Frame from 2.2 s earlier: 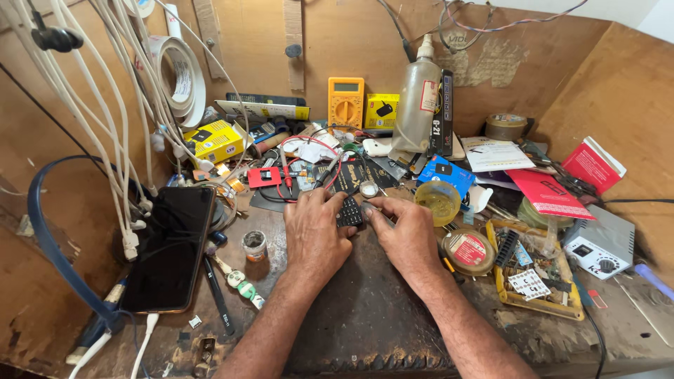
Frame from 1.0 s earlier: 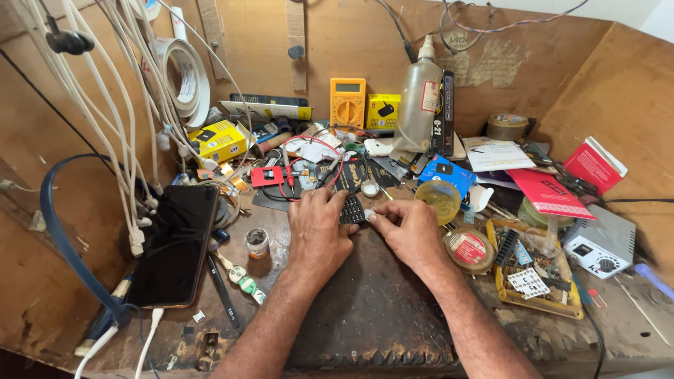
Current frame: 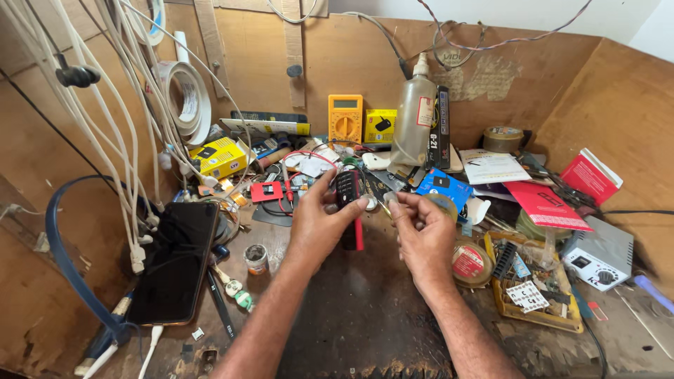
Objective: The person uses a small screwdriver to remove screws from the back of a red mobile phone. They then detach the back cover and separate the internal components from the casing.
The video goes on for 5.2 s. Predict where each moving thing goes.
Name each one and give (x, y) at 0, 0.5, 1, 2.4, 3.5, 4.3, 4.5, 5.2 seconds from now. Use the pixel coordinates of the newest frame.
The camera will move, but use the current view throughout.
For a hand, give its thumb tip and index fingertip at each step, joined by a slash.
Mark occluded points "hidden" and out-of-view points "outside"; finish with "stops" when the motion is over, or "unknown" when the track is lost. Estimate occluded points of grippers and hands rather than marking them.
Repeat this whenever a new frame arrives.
red mobile phone: (351, 211) (361, 228) (355, 213) (352, 223) stops
black phone front cover: (347, 208) (361, 227) (354, 212) (348, 225) stops
black rubber keypad: (345, 188) (358, 203) (346, 194) hidden hidden hidden hidden hidden
thin metal pry tool: (396, 203) (363, 220) (382, 210) (380, 223) (371, 230) (386, 245) (383, 245) (373, 231)
left hand: (366, 205)/(333, 171) (354, 222)/(343, 195) (341, 217)/(327, 185) (332, 196)/(333, 182) (337, 197)/(335, 185) (330, 191)/(336, 185) stops
right hand: (394, 204)/(393, 196) (358, 221)/(358, 211) (377, 216)/(381, 222) (366, 226)/(371, 219) (356, 227)/(356, 214) (360, 227)/(357, 227) (355, 230)/(353, 228) (353, 229)/(354, 217)

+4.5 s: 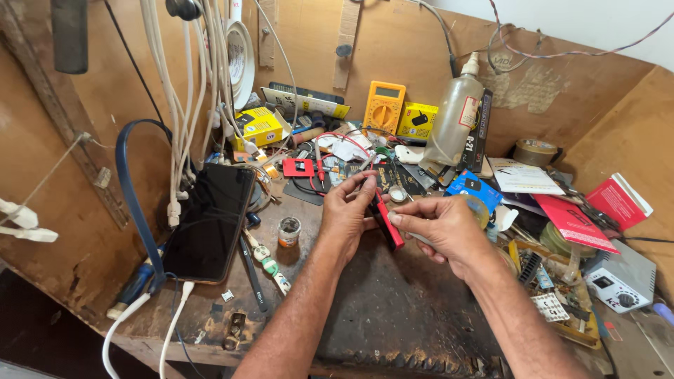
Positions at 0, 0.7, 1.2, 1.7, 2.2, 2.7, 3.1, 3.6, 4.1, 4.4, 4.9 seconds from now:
thin metal pry tool: (420, 239) (417, 224) (432, 254) (431, 251) (430, 234) (435, 227) (414, 197) (408, 194) (406, 189) (403, 194) (409, 200)
right hand: (395, 220)/(391, 218) (397, 219)/(399, 207) (411, 228)/(405, 227) (410, 231)/(405, 228) (409, 232)/(412, 223) (413, 222)/(413, 219) (394, 192)/(397, 186) (385, 193)/(386, 191) (384, 193)/(386, 188) stops

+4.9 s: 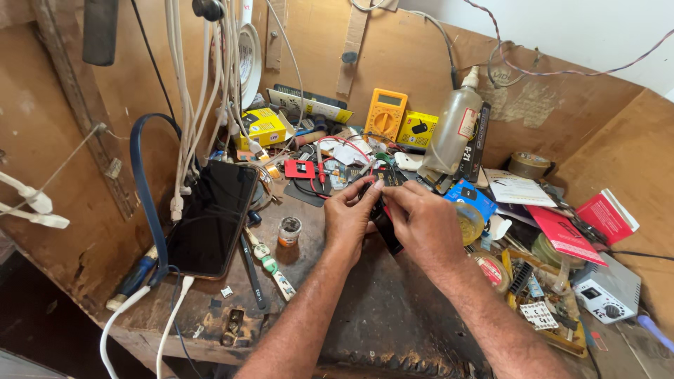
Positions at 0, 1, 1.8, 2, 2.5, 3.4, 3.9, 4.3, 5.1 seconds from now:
red mobile phone: (385, 223) (389, 221) (390, 223) (384, 217) (385, 214) (401, 214) (406, 214) (410, 218) (414, 226)
black phone front cover: (383, 224) (386, 223) (387, 225) (380, 219) (381, 215) (396, 214) (382, 209) (357, 218) (358, 227)
black rubber keypad: hidden hidden hidden hidden hidden (394, 192) (399, 192) (403, 196) (409, 204)
thin metal pry tool: (409, 206) (421, 219) (426, 220) (415, 220) hidden hidden hidden hidden hidden
left hand: (379, 183)/(377, 178) (383, 184)/(372, 182) (381, 184)/(368, 180) (368, 180)/(359, 174) (375, 179)/(374, 167) (385, 183)/(384, 172) (372, 180)/(372, 173) (342, 181)/(353, 179) (356, 197)/(349, 180)
right hand: (388, 201)/(385, 191) (405, 215)/(407, 205) (413, 211)/(416, 204) (403, 215)/(404, 206) (390, 212)/(389, 199) (411, 209)/(394, 201) (425, 202)/(399, 199) (433, 199)/(401, 204) (435, 207)/(406, 211)

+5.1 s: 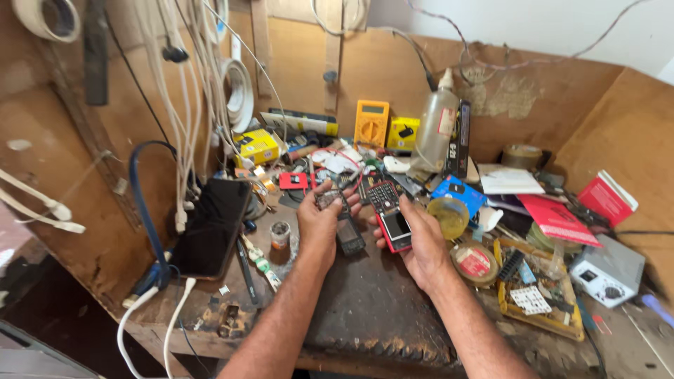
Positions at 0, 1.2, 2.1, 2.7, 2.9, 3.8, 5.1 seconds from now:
red mobile phone: (391, 217) (393, 214) (387, 214) (389, 220) (391, 227) (362, 200) (354, 202)
black rubber keypad: (383, 197) (380, 187) (350, 177) hidden hidden hidden hidden
left hand: (338, 197)/(332, 182) (381, 191)/(366, 181) (346, 185)/(336, 177) (361, 220)/(385, 174) (372, 240)/(395, 200) (373, 222)/(346, 191) (357, 217)/(347, 197)
right hand: (406, 197)/(383, 205) (418, 187)/(391, 202) (414, 189)/(384, 204) (419, 186)/(388, 205) (420, 186)/(391, 213) (425, 188)/(400, 195) (396, 206)/(397, 201)

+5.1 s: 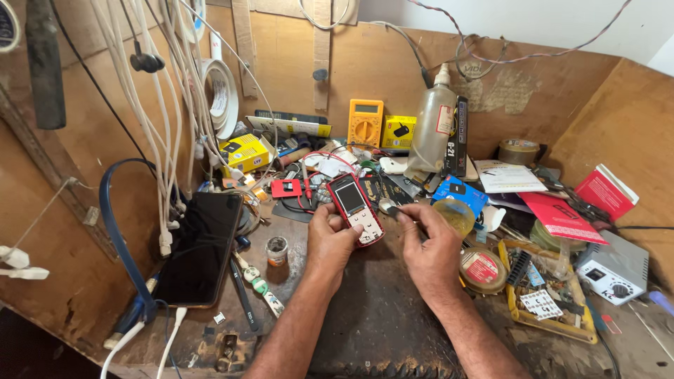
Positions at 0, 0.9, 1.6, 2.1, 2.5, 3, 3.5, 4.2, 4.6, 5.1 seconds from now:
red mobile phone: (355, 211) (359, 212) (359, 212) (355, 229) (358, 230) (361, 233) (361, 233) (362, 234) (358, 230) (353, 226)
thin metal pry tool: (400, 212) (405, 232) (400, 243) (400, 228) (396, 221) (386, 214) (366, 208) (391, 236) (395, 239) (387, 231)
left hand: (359, 227)/(347, 205) (363, 228)/(353, 205) (363, 228)/(357, 207) (360, 211)/(352, 201) (323, 200)/(347, 193) (329, 201)/(348, 195) (335, 201)/(351, 198) (332, 201)/(351, 197) (325, 200)/(346, 197) (318, 197)/(336, 189)
right hand: (402, 216)/(404, 210) (388, 227)/(391, 218) (390, 226)/(387, 224) (388, 225)/(384, 220) (386, 219)/(385, 208) (373, 211)/(375, 200) (370, 211)/(372, 202) (379, 211)/(376, 210) (384, 215)/(381, 209) (375, 226)/(376, 218)

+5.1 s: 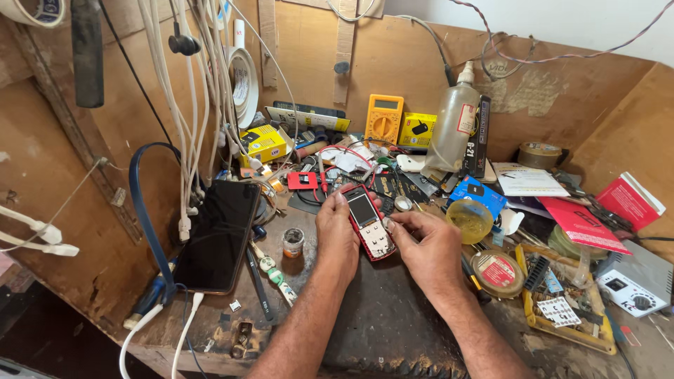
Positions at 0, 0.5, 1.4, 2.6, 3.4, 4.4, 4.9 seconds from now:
red mobile phone: (369, 223) (367, 224) (367, 224) (367, 210) (365, 206) (366, 205) (368, 211)
thin metal pry tool: (404, 230) (403, 229) (407, 251) (406, 229) hidden hidden (407, 231)
left hand: (336, 192)/(354, 184) (335, 192)/(353, 185) (336, 191)/(356, 185) (356, 194)/(350, 174) (362, 198)/(349, 177) (372, 198)/(345, 183) (356, 196)/(347, 173)

